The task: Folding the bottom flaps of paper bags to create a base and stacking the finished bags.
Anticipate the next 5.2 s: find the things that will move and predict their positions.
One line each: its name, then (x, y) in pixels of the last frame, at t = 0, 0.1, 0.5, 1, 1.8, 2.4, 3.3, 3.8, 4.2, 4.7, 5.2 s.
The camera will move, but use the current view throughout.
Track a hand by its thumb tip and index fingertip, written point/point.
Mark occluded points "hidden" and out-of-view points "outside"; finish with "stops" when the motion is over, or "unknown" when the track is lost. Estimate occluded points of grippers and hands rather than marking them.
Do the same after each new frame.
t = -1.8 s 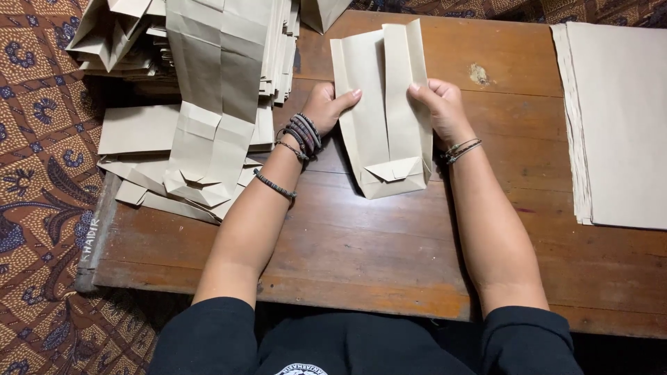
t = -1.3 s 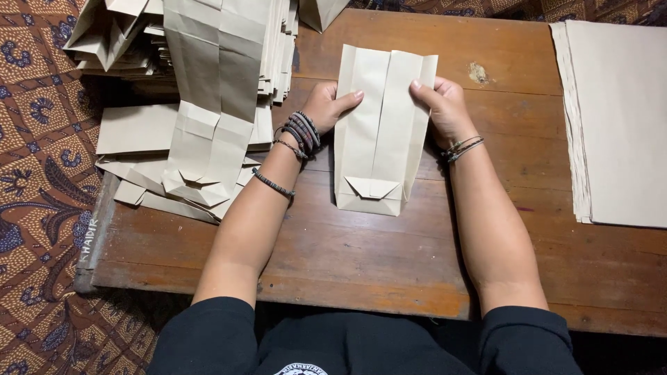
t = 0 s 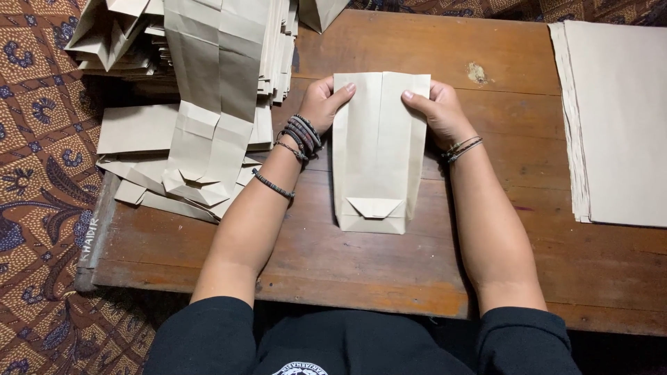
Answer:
beige paper bag: (378, 151) (379, 149) (380, 132) (382, 107) (394, 67) (385, 52) (391, 44) stops
right hand: (395, 91)/(402, 92) (395, 91)/(402, 91) (398, 92)/(402, 92) (404, 85)/(408, 89) (412, 82)/(423, 94) (408, 86)/(411, 95) (403, 91)/(408, 97) (401, 96)/(407, 98) (412, 86)/(416, 93) (411, 83)/(411, 93) (415, 85)/(417, 96)

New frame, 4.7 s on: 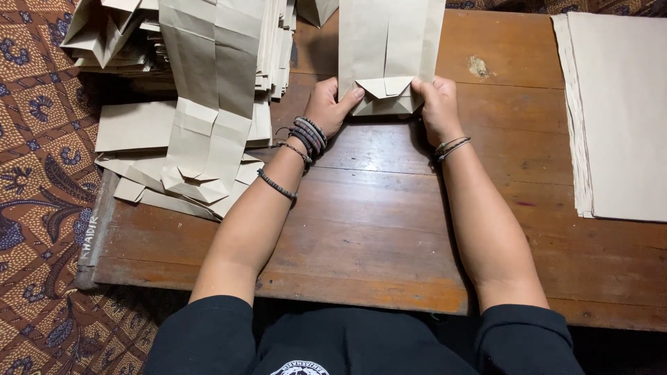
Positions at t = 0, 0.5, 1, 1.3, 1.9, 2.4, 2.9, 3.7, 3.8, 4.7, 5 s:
beige paper bag: (390, 39) (392, 39) (392, 40) (391, 39) (389, 38) (388, 32) (397, 34) (391, 89) (391, 90) (391, 119) (390, 120)
left hand: (364, 84)/(358, 93) (363, 87)/(359, 93) (361, 88)/(356, 95) (361, 85)/(356, 92) (359, 81)/(355, 89) (360, 86)/(357, 104) (367, 97)/(362, 106) (418, 167)/(398, 153) (420, 168)/(402, 150) (402, 141)/(393, 95) (402, 142)/(391, 95)
right hand: (411, 79)/(411, 89) (415, 81)/(417, 93) (415, 84)/(416, 93) (401, 95)/(405, 98) (402, 82)/(403, 91) (398, 89)/(400, 100) (404, 81)/(406, 88) (432, 117)/(415, 104) (431, 150)/(417, 115) (407, 132)/(423, 114) (399, 134)/(416, 99)

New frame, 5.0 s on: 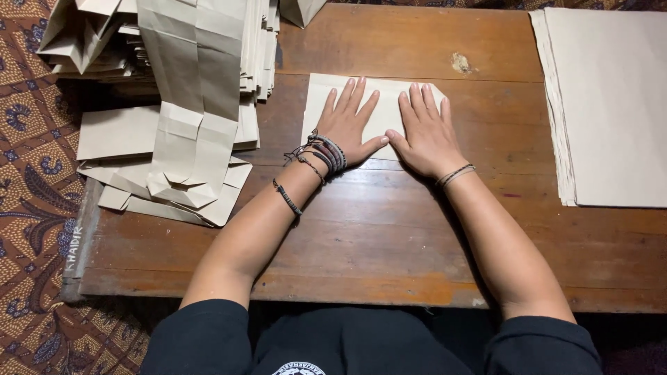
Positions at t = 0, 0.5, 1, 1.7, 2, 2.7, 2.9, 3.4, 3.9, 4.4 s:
left hand: (390, 140)/(376, 94) (355, 130)/(336, 85) (339, 124)/(327, 87) (336, 123)/(327, 84) (337, 121)/(328, 84) (400, 126)/(388, 84) (359, 124)/(348, 83) (358, 127)/(344, 86) stops
right hand: (386, 132)/(401, 97) (384, 133)/(402, 96) (347, 120)/(356, 85) (413, 123)/(433, 87) (417, 124)/(435, 90) (422, 120)/(434, 90) (422, 123)/(434, 90) (470, 153)/(468, 120) (426, 122)/(439, 99) (378, 97)/(396, 63)

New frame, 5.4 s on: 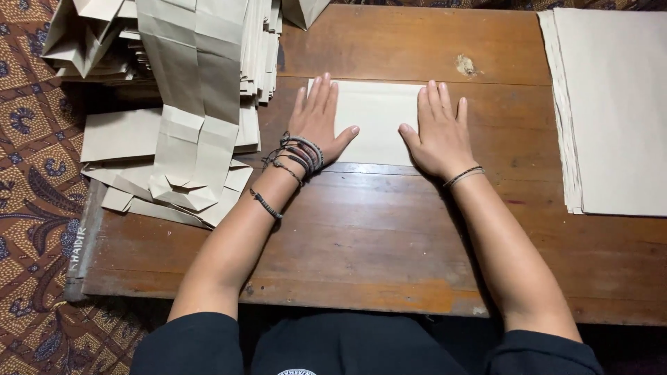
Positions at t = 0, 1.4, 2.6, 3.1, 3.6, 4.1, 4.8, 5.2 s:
beige paper bag: (379, 123) (371, 118) (392, 120) (405, 108) (406, 106) (408, 106) (410, 100) (408, 99)
left hand: (359, 127)/(335, 85) (373, 144)/(368, 107) (372, 156)/(365, 116) (374, 162)/(370, 132) (363, 148)/(357, 128) (360, 138)/(347, 112) (350, 124)/(358, 109) (351, 121)/(348, 121)
right hand: (400, 127)/(421, 92) (373, 143)/(390, 106) (404, 139)/(401, 128) (401, 136)/(400, 120) (395, 142)/(390, 131) (393, 144)/(390, 132) (418, 126)/(420, 113) (397, 145)/(403, 116)

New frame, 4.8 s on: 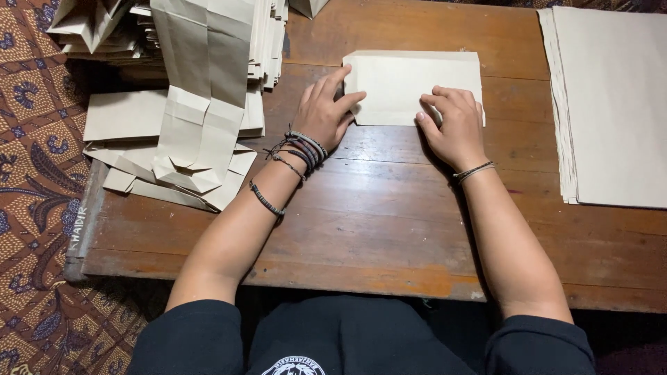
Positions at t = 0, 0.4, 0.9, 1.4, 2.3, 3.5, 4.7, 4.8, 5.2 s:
beige paper bag: (413, 89) (411, 87) (413, 89) (411, 89) (416, 101) (390, 88) (396, 88) (403, 86) (405, 86)
left hand: (353, 111)/(362, 96) (354, 109)/(351, 109) (358, 118)/(359, 117) (361, 122)/(355, 121) (372, 136)/(363, 133) (334, 103)/(326, 104) (349, 124)/(339, 119) (349, 122)/(340, 120) (356, 128)/(345, 125)
right hand: (420, 115)/(422, 102) (399, 133)/(406, 104) (405, 123)/(402, 121) (404, 123)/(400, 122) (393, 129)/(392, 130) (428, 132)/(432, 128) (427, 122)/(428, 118) (436, 120)/(438, 115) (441, 116)/(442, 111)

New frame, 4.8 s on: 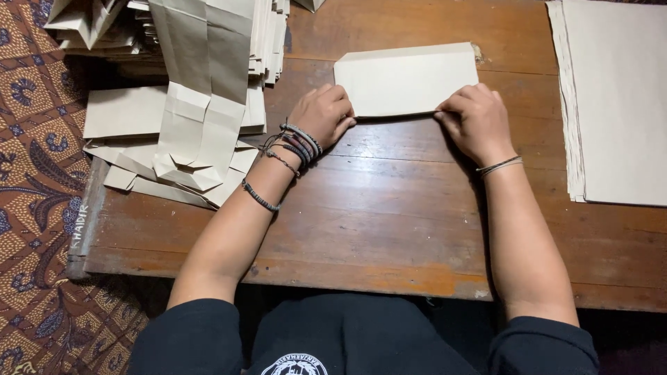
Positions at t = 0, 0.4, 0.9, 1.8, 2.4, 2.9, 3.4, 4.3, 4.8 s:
beige paper bag: (407, 82) (410, 82) (404, 93) (373, 84) stops
left hand: (353, 120)/(343, 118) (359, 126)/(348, 123) (408, 172)/(398, 147) (403, 96)/(391, 62) (397, 96)/(385, 59) (398, 97)/(388, 60) (397, 99)/(397, 67) (406, 96)/(397, 66) (410, 109)/(398, 66)
right hand: (441, 117)/(443, 112) (446, 113)/(447, 108) (451, 97)/(486, 68) (420, 118)/(435, 94) (400, 128)/(413, 92) (396, 132)/(410, 93) (417, 124)/(406, 95) (398, 134)/(411, 87) (406, 126)/(423, 79)

